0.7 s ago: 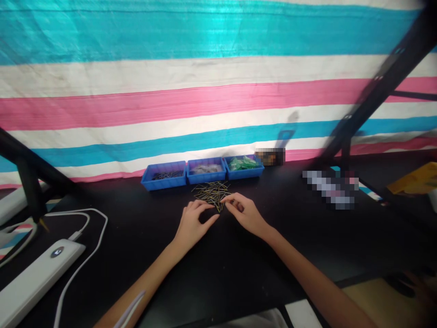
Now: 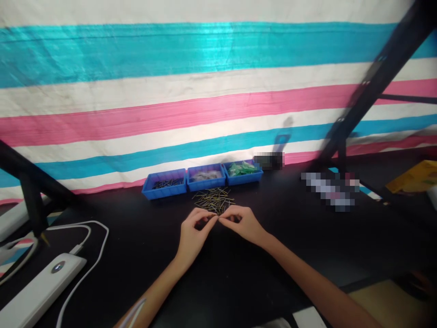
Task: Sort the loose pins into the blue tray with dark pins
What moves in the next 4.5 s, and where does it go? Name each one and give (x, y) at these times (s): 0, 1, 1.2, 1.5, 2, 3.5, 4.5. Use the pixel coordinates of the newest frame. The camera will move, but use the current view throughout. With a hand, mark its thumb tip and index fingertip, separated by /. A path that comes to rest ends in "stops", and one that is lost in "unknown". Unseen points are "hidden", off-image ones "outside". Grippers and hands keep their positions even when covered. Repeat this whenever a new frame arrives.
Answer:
small dark pin: hidden hidden hidden hidden (207, 215) (217, 220) (219, 220)
left hand: (217, 219)/(217, 217) (186, 185)/(174, 172) (204, 209)/(201, 204) (204, 217)/(206, 218) (205, 216)/(203, 213) (219, 224)/(218, 226) (222, 220)/(223, 228)
right hand: (221, 221)/(220, 221) (229, 212)/(222, 208) (230, 212)/(230, 200) (233, 214)/(236, 201) (233, 211)/(227, 209) (223, 222)/(217, 219) (221, 220)/(218, 221)

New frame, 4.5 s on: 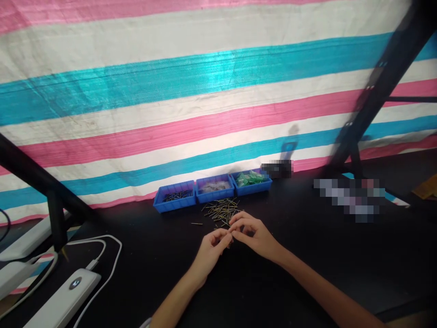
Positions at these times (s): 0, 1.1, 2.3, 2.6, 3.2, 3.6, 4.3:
left hand: (233, 234)/(235, 242) (226, 231)/(226, 234) (199, 227)/(198, 228) (228, 230)/(227, 229) (227, 231)/(227, 231) (231, 236)/(230, 235) (221, 228)/(219, 222)

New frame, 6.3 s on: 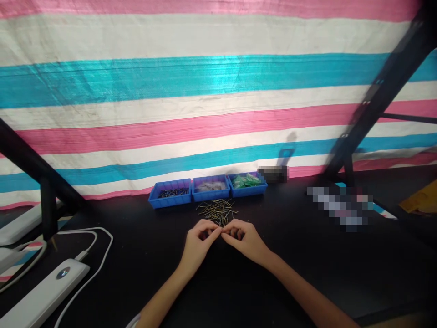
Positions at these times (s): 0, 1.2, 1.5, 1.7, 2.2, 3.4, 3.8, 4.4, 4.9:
small dark pin: (222, 230) (223, 231) (212, 218) (182, 193) hidden hidden hidden hidden hidden
small dark pin: hidden hidden hidden hidden hidden hidden (232, 213) (224, 231) (224, 229)
left hand: (220, 230)/(221, 232) (221, 231)/(221, 231) (211, 220)/(210, 219) (183, 195)/(179, 192) (216, 226)/(218, 225) (225, 246)/(232, 234) (222, 237)/(226, 236) (226, 236)/(226, 236) (223, 234)/(225, 234)
right hand: (224, 235)/(222, 234) (221, 240)/(221, 240) (229, 224)/(228, 226) (229, 224)/(227, 227) (232, 224)/(229, 226) (236, 227)/(230, 223) (238, 218)/(232, 215) (225, 233)/(224, 232) (227, 228)/(224, 230)

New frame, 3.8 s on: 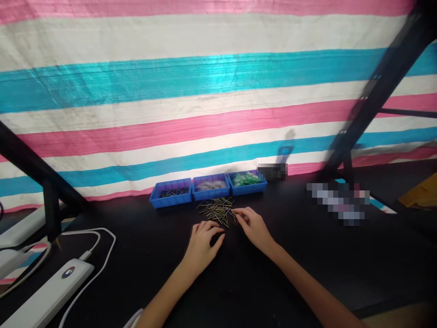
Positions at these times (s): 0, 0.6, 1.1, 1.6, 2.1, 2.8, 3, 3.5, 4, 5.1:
small dark pin: (233, 211) (225, 228) (224, 226) (223, 230) (222, 226) (178, 188) hidden hidden hidden hidden
left hand: (223, 235)/(227, 233) (227, 233)/(227, 234) (224, 231)/(226, 231) (221, 229)/(222, 228) (220, 228)/(221, 228) (180, 187)/(174, 181) (192, 197)/(193, 195) (217, 227)/(217, 229) (220, 233)/(224, 222) (220, 233)/(223, 226)
right hand: (238, 216)/(233, 212) (226, 230)/(224, 229) (227, 225)/(224, 227) (223, 236)/(223, 239) (228, 224)/(225, 225) (231, 222)/(227, 221) (231, 223)/(227, 222) (231, 226)/(230, 228) (232, 223)/(234, 228) (231, 230)/(227, 219)

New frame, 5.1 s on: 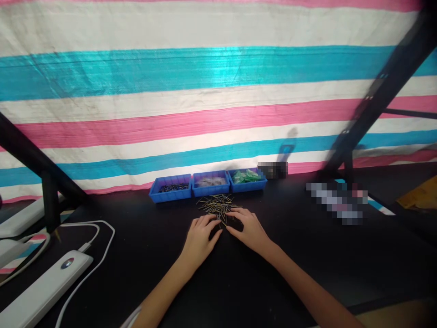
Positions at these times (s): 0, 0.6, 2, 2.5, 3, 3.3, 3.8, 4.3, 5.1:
small dark pin: hidden hidden (228, 214) (226, 222) (222, 224) (223, 224) (194, 188) hidden hidden
left hand: (219, 229)/(222, 222) (216, 228)/(222, 224) (211, 220)/(213, 221) (223, 227)/(222, 225) (220, 224)/(221, 223) (220, 225)/(219, 224) (192, 189)/(190, 189) (225, 230)/(227, 227) (217, 224)/(217, 223)
right hand: (230, 227)/(226, 215) (233, 223)/(227, 221) (234, 217)/(229, 215) (228, 220)/(227, 218) (224, 229)/(222, 231) (225, 227)/(224, 228) (229, 217)/(227, 215) (231, 225)/(228, 215) (227, 228)/(227, 225)

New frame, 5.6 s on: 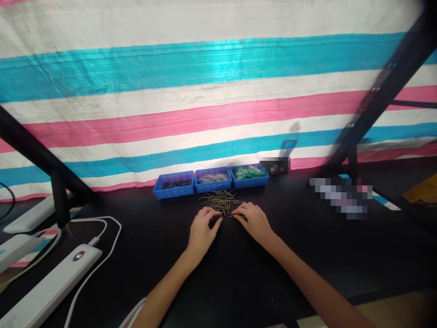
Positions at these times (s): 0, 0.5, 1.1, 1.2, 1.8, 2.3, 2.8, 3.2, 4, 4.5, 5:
small dark pin: hidden hidden hidden hidden hidden hidden hidden hidden (215, 221) (221, 224) (223, 228)
left hand: (220, 218)/(222, 215) (224, 220)/(227, 218) (227, 223)/(228, 221) (227, 223)/(229, 221) (226, 224)/(227, 222) (223, 217)/(225, 216) (224, 217)/(224, 217) (227, 221)/(227, 219) (207, 192)/(204, 187) (217, 226)/(218, 227) (221, 229)/(219, 227)
right hand: (236, 214)/(232, 216) (236, 210)/(234, 211) (233, 217)/(231, 216) (233, 219)/(230, 217) (228, 221)/(227, 220) (227, 221)/(226, 221) (227, 221)/(226, 221) (231, 215)/(228, 215) (232, 217)/(227, 216) (229, 225)/(224, 225) (227, 228)/(226, 230)

